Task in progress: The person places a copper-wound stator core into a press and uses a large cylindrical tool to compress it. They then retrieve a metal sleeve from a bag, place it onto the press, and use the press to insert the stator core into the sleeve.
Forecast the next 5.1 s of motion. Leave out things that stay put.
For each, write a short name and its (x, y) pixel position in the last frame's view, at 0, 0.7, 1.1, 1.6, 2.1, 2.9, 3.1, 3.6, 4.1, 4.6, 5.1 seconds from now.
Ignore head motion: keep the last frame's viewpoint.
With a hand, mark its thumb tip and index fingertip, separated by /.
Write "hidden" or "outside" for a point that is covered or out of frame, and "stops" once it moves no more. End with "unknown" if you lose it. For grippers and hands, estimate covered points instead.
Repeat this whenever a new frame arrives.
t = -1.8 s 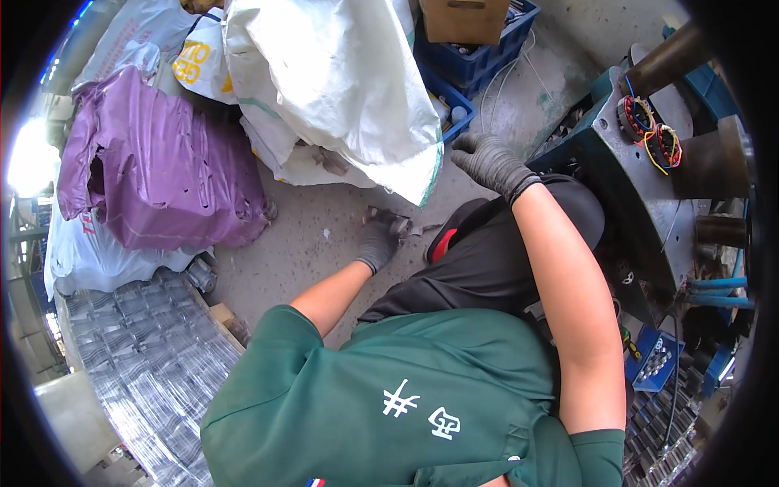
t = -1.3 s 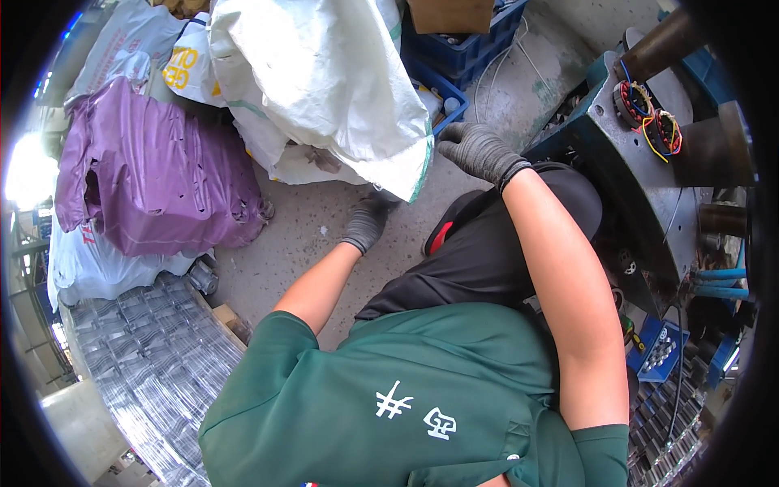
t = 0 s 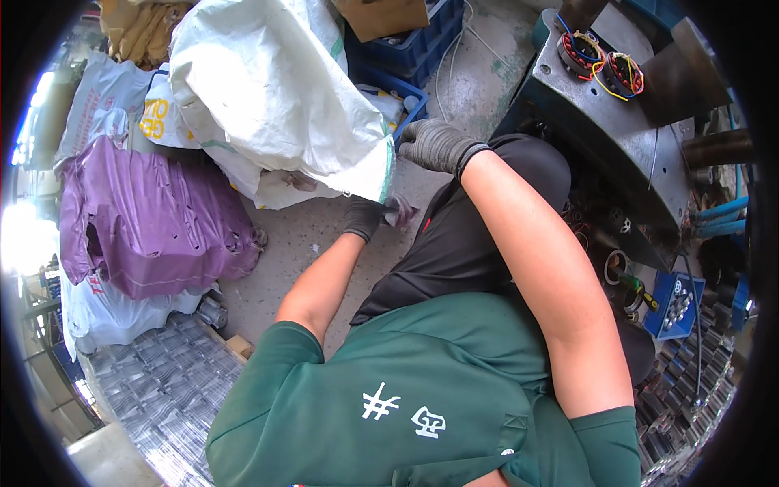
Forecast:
shiny metal sleeve: (394, 211) (388, 215) (394, 200) (405, 187) stops
striped pink wrapping paper: (403, 212) (418, 131) (422, 112) (420, 124) (413, 124) (376, 73) (401, 79) (421, 80) (422, 84) (437, 82) (381, 98)
left hand: (388, 213)/(376, 191) (391, 189)/(388, 181) (390, 213)/(388, 203) (404, 250)/(406, 237) (403, 236)/(395, 206) (322, 152)/(311, 121) (123, 167)/(121, 160) (141, 201)/(144, 200) (136, 192)/(135, 191) (120, 180)/(121, 182) (120, 180)/(119, 186)
right hand: (400, 150)/(405, 142) (448, 82)/(445, 79) (444, 68)/(450, 71) (435, 100)/(450, 84) (428, 96)/(433, 91) (391, 65)/(384, 59) (415, 46)/(396, 53) (411, 56)/(408, 64) (439, 55)/(430, 59) (446, 53)/(436, 70) (385, 68)/(374, 82)

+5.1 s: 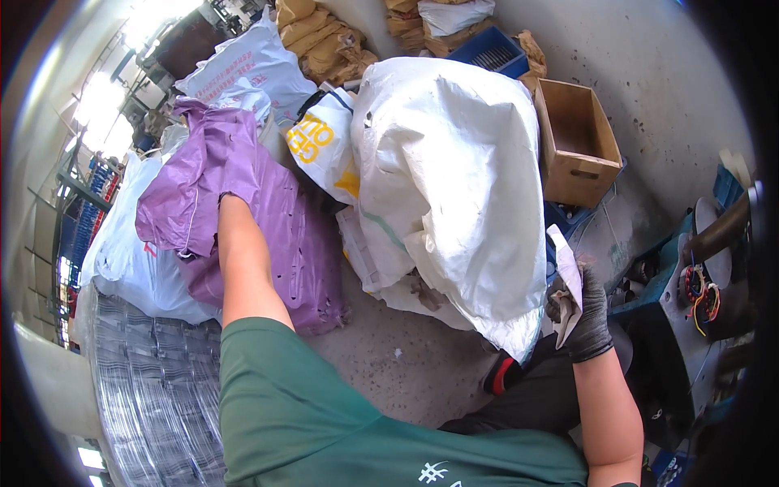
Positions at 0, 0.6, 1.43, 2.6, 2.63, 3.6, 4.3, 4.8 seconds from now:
shiny metal sleeve: hidden hidden hidden hidden hidden hidden (201, 245) (412, 353)
shiny metal sleeve: hidden hidden hidden (461, 343) (462, 342) (474, 355) stops
striped pink wrapping paper: (565, 282) (556, 288) (544, 263) (571, 304) (570, 306) (525, 305) (529, 301) (545, 306)
left hand: (239, 168)/(232, 171) (250, 164)/(240, 170) (167, 185)/(175, 200) (461, 342)/(457, 332) (460, 338)/(455, 329) (202, 230)/(199, 221) (192, 245)/(191, 243) (379, 339)/(379, 329)
right hand: (580, 260)/(564, 265) (572, 262)/(557, 262) (578, 247)/(560, 242) (589, 284)/(590, 274) (585, 287)/(588, 274) (510, 275)/(511, 274) (542, 260)/(542, 272) (550, 262)/(549, 272)

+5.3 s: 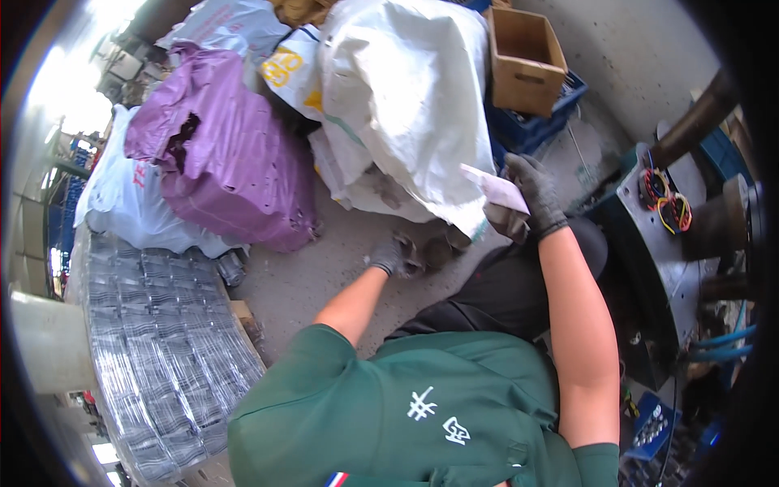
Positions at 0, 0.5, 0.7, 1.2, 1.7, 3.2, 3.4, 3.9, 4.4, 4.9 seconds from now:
shiny metal sleeve: (409, 257) (412, 257) (414, 257) (419, 257) (419, 257) (405, 265) (445, 262) (670, 170) hidden hidden
striped pink wrapping paper: (499, 195) (467, 210) (464, 220) hidden hidden hidden hidden hidden hidden hidden
large white woven sack: (404, 103) (404, 103) (404, 103) (421, 96) (428, 82) (658, 124) stops
press control lever: hidden (672, 429) (672, 429) (672, 429) (672, 429) (672, 429) (672, 429) (690, 421) (696, 405) (698, 407)
left hand: (402, 246)/(393, 240) (480, 219)/(469, 183) (476, 235)/(471, 200) (413, 176)/(408, 169) (442, 86)/(439, 74) (400, 272)/(394, 255) (407, 271)/(406, 252) (574, 112)/(602, 113) unknown
right hand: (504, 157)/(502, 164) (463, 195)/(460, 175) (463, 210)/(455, 198) (466, 203)/(498, 163) (467, 202)/(457, 195) (688, 331)/(695, 306) unknown

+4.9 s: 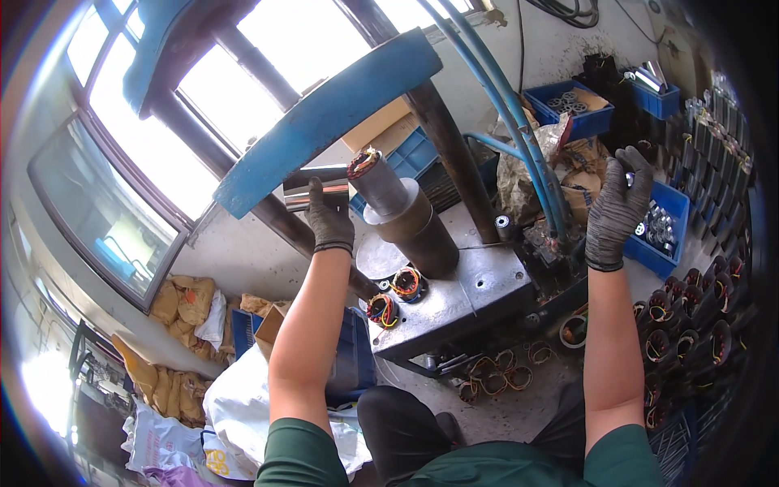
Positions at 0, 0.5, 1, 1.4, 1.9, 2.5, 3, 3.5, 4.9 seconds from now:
shiny metal sleeve: (316, 187) (322, 163) (329, 145) (339, 137) (348, 136) (349, 141) (365, 138) (369, 132) (373, 120)
press control lever: (583, 243) (582, 244) (580, 247) (581, 248) (585, 248) (601, 249) (595, 290) (591, 304) (595, 304)
left hand: (312, 181)/(317, 181) (317, 155)/(328, 154) (326, 136)/(331, 137) (340, 130)/(330, 130) (353, 132)/(331, 126) (364, 142)/(330, 136) (394, 166)/(370, 162) (398, 169)/(370, 166) (403, 167)/(365, 154)
right hand: (616, 160)/(623, 148) (617, 164)/(625, 154) (618, 164)/(626, 155) (621, 166)/(627, 157) (623, 165)/(629, 155) (622, 194)/(617, 151) (621, 357)/(630, 340) (615, 372)/(629, 365) (621, 365)/(635, 358)

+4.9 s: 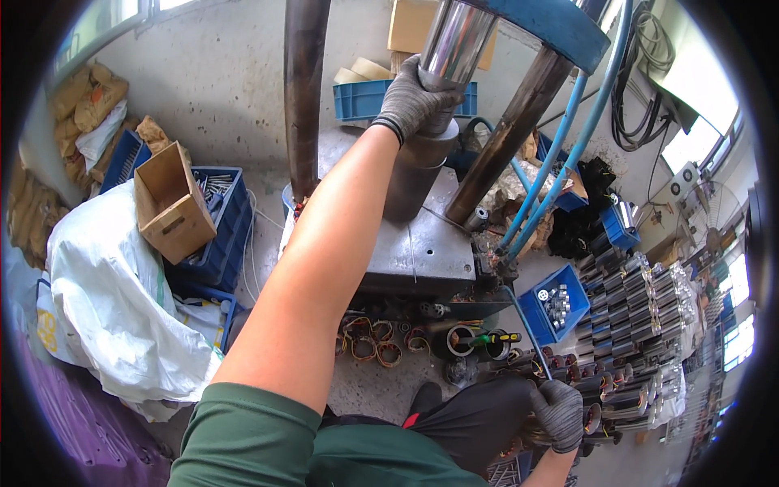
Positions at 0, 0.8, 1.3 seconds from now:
press control lever: (529, 334) (531, 288) (534, 335)
right hand: (533, 393)/(542, 393) (610, 275)/(610, 264) (540, 395)/(542, 383)

